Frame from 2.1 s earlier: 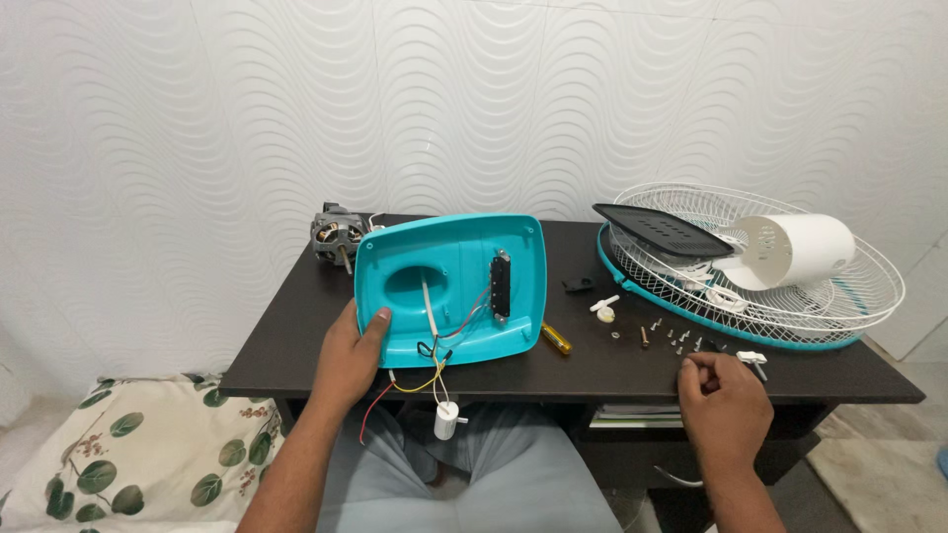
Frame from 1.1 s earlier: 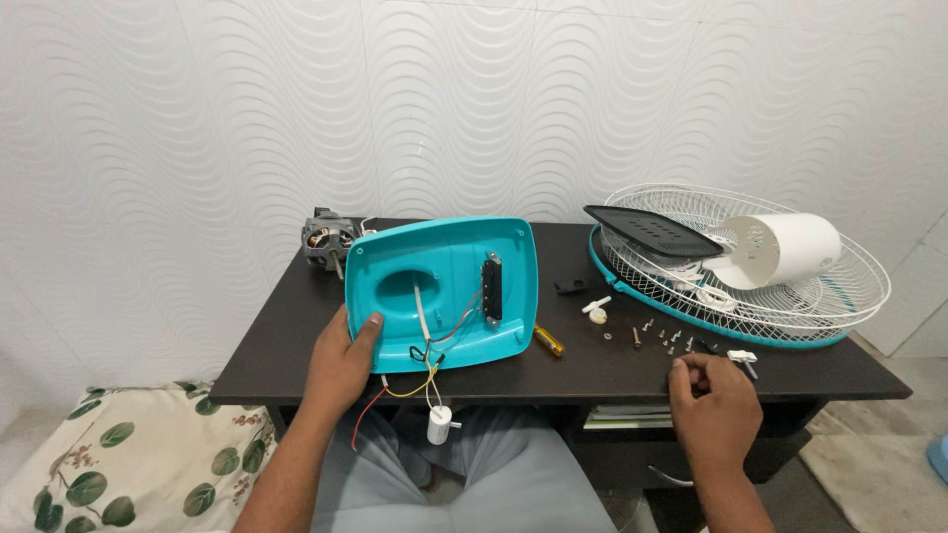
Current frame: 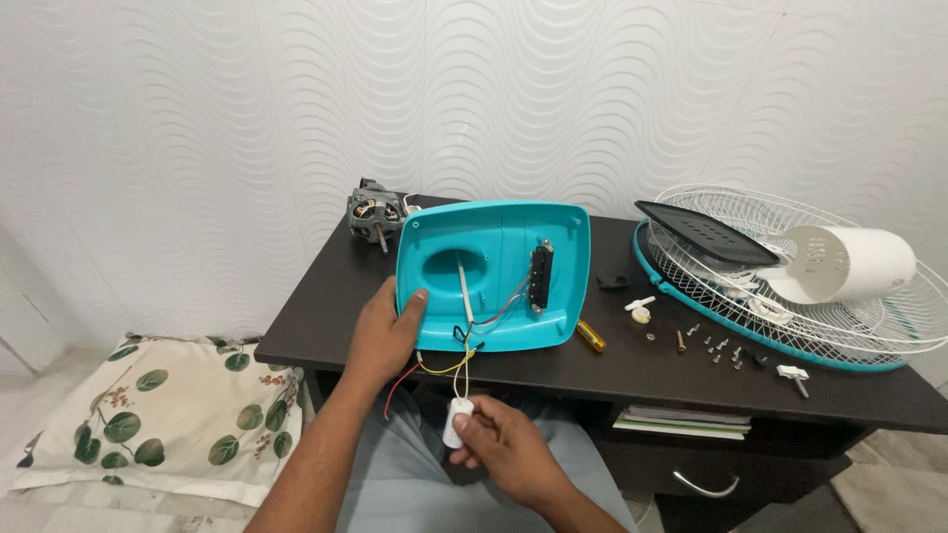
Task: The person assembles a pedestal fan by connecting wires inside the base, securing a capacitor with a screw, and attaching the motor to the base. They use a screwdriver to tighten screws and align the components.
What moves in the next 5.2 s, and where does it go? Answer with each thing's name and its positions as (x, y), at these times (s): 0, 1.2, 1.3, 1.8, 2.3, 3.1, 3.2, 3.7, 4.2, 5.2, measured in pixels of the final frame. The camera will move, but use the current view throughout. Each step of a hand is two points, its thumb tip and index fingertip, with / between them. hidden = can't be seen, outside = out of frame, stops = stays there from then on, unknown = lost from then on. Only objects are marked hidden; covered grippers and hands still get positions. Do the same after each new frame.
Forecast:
teal plastic fan base: (493, 275) (499, 276) (505, 276) (512, 280) (514, 280) (536, 272) (536, 273) (517, 289) (510, 311) (494, 318)
white cylindrical capacitor: (458, 422) (502, 288) (502, 283) (496, 285) (515, 308) (563, 269) (564, 269) (547, 292) (548, 286) (517, 289)
left hand: (421, 290)/(415, 296) (488, 258)/(476, 196) (491, 269)/(481, 202) (481, 308)/(479, 270) (495, 322)/(498, 282) (483, 323)/(442, 279) (473, 316)/(456, 287) (440, 238)/(430, 220) (453, 235)/(435, 212) (477, 224)/(488, 202)
right hand: (457, 419)/(448, 418) (506, 291)/(516, 274) (503, 286)/(513, 272) (501, 290)/(513, 273) (524, 325)/(536, 304) (567, 286)/(575, 265) (567, 289)/(575, 270) (538, 306)/(553, 304) (525, 301)/(522, 267) (515, 312)/(530, 291)

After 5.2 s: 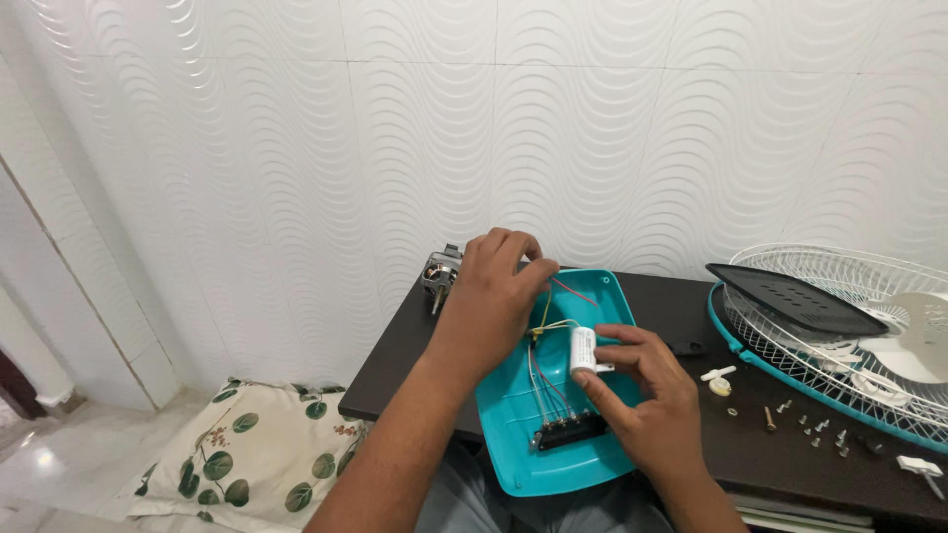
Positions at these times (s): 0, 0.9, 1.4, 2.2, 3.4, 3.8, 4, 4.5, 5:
teal plastic fan base: (560, 382) (569, 376) (569, 376) (564, 383) (587, 364) (580, 369) stops
white cylindrical capacitor: (582, 351) (613, 352) (600, 346) (575, 356) (593, 326) stops
left hand: (542, 287)/(553, 267) (607, 384)/(612, 334) (593, 374)/(593, 334) (580, 370)/(570, 338) (596, 357)/(612, 315) (591, 353)/(605, 319) (587, 351)/(606, 322) (587, 360)/(620, 323) (583, 363)/(613, 348)
right hand: (580, 374)/(595, 352) (627, 359)/(633, 347) (618, 377)/(619, 349) (593, 377)/(598, 351) (603, 378)/(613, 357) (601, 383)/(605, 370) stops

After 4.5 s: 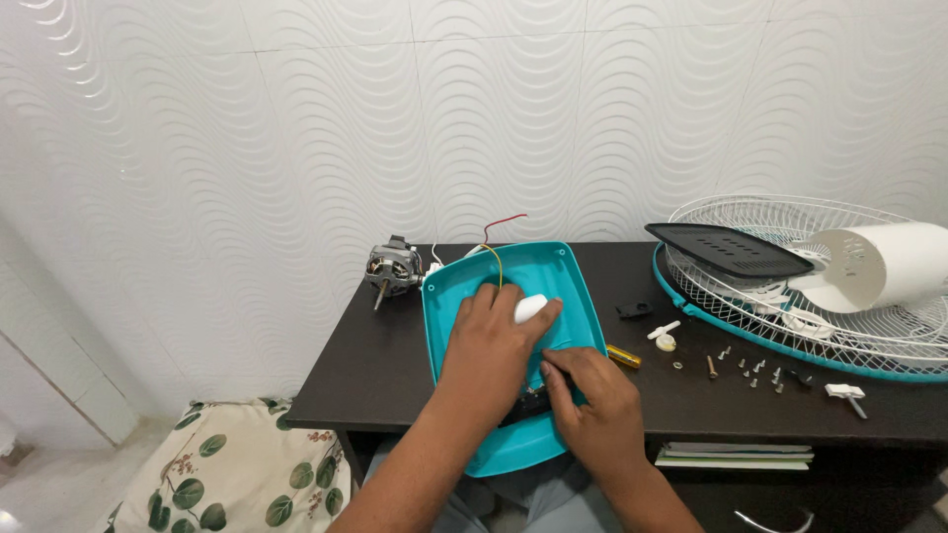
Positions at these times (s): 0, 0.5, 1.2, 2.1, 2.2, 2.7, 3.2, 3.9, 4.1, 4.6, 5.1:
small silver screw: hidden hidden hidden hidden hidden hidden hidden (651, 347) (568, 351) (538, 336) (534, 338)
left hand: (529, 343)/(557, 302) (526, 346)/(553, 327) (525, 346)/(545, 332) (531, 343)/(549, 334) (531, 343)/(549, 334) (530, 339)/(546, 331) (531, 339)/(550, 330) (530, 341)/(546, 332) (523, 340)/(541, 331) (518, 336)/(537, 321) (527, 332)/(534, 298)
right hand: (546, 367)/(549, 354) (549, 368)/(552, 353) (546, 368)/(549, 355) (778, 403)/(788, 389) (781, 399)/(790, 385) (744, 383)/(758, 371) (737, 378)/(754, 370) (652, 352)/(660, 351) (572, 360)/(576, 346) (543, 346)/(550, 334) (539, 346)/(541, 335)

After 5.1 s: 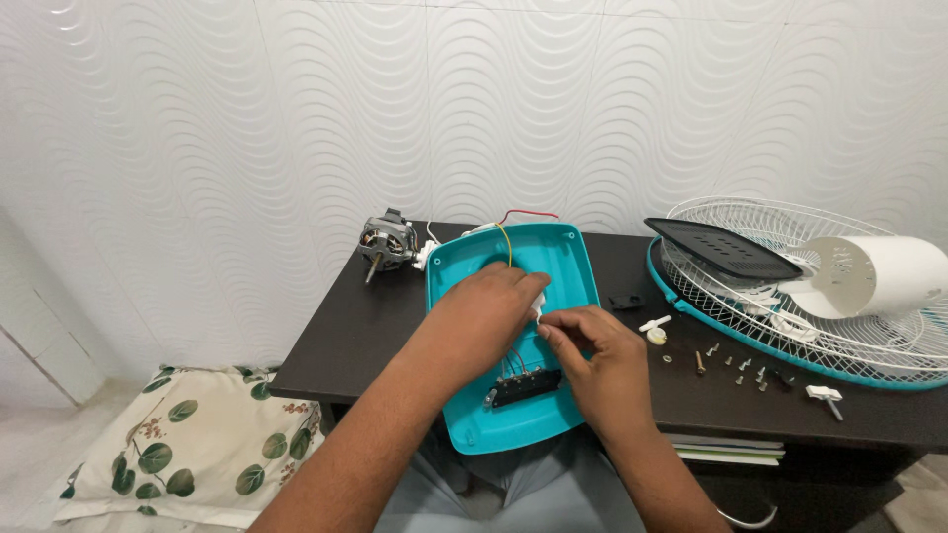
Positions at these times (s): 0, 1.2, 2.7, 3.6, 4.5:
teal plastic fan base: (512, 338) (524, 335) (531, 332) stops
left hand: (533, 315)/(543, 281) (487, 308)/(441, 249) (476, 318)/(450, 246) (483, 315)/(453, 247) (486, 317)/(452, 250)
right hand: (543, 330)/(546, 319) (564, 316)/(555, 313) (569, 309)/(564, 313) (573, 309)/(565, 308) (558, 310)/(570, 315)

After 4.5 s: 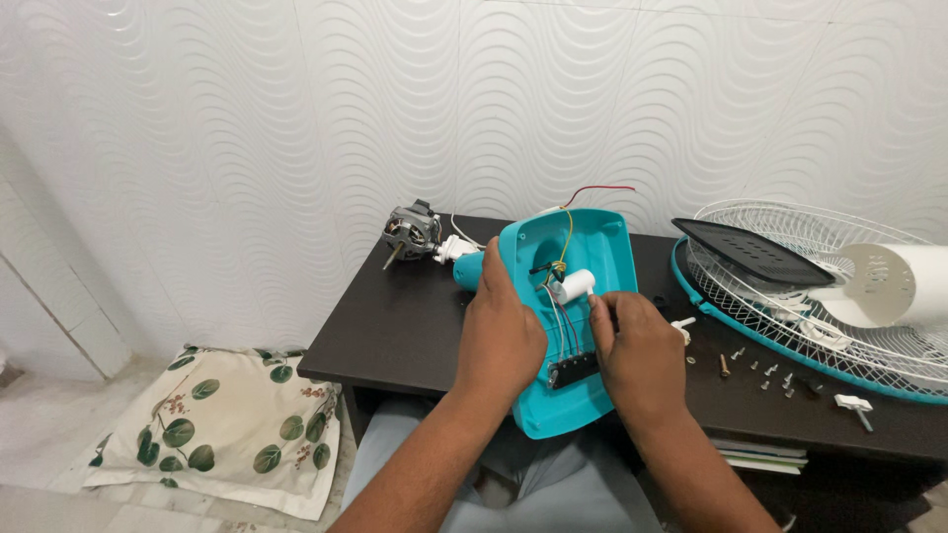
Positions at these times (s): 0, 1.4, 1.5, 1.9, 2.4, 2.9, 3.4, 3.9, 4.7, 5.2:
teal plastic fan base: (566, 323) (560, 325) (559, 326) (554, 323) (524, 321) (509, 324) (558, 328) (567, 321) (550, 331) (551, 333)
yellow-handled screwdriver: hidden hidden hidden hidden (641, 345) (641, 345) (705, 331) (669, 335) (638, 337) (630, 338)
small silver screw: (591, 298) hidden hidden (587, 300) (587, 300) (587, 300) (587, 300) (587, 300) (587, 300) (577, 321)
left hand: (519, 307)/(487, 239) (508, 314)/(479, 243) (508, 314)/(479, 243) (492, 314)/(472, 241) (457, 328)/(418, 262) (441, 334)/(405, 278) (485, 316)/(457, 235) (510, 275)/(516, 200) (569, 309)/(593, 207) (570, 300)/(601, 211)
right hand: (591, 304)/(603, 309) (586, 303)/(602, 307) (586, 301)/(600, 308) (625, 319)/(628, 316) (771, 393)/(776, 404) (655, 362)/(661, 334) (710, 337)/(717, 337) (676, 341)/(678, 322) (639, 357)/(643, 330) (636, 365)/(634, 333)

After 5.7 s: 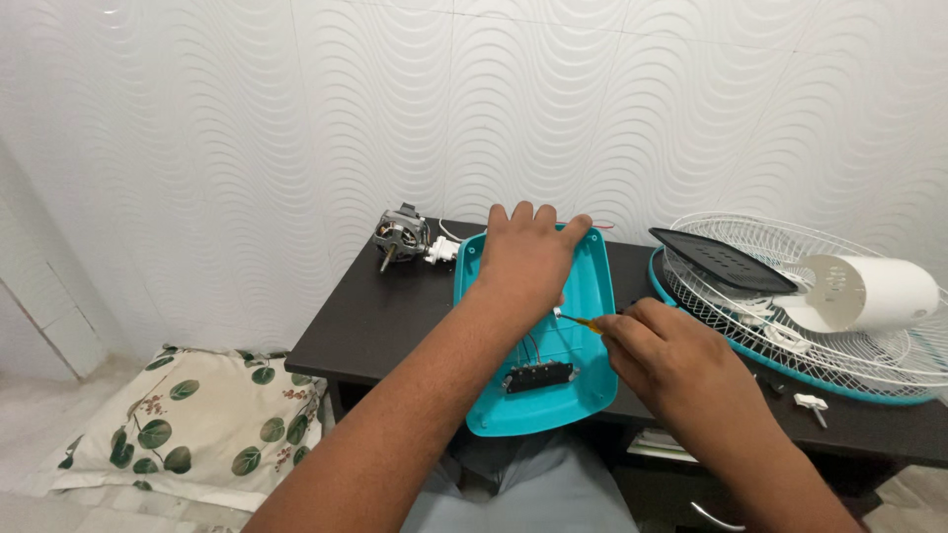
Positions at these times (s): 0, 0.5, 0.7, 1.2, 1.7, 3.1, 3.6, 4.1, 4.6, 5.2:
small silver screw: (557, 312) (556, 317) (552, 318) (553, 317) (554, 319) (539, 305) (554, 307) stops
left hand: (554, 297)/(584, 218) (551, 299)/(586, 223) (552, 301)/(586, 223) (555, 289)/(585, 223) (552, 305)/(584, 226) (531, 288)/(526, 224) (542, 300)/(538, 229) stops
right hand: (606, 352)/(600, 324) (587, 348)/(604, 330) (595, 357)/(606, 335) (587, 348)/(606, 327) (595, 352)/(610, 329) (578, 329)/(590, 318) (590, 333)/(607, 320) (590, 334)/(603, 318) (591, 335)/(597, 320) (594, 349)/(596, 316)

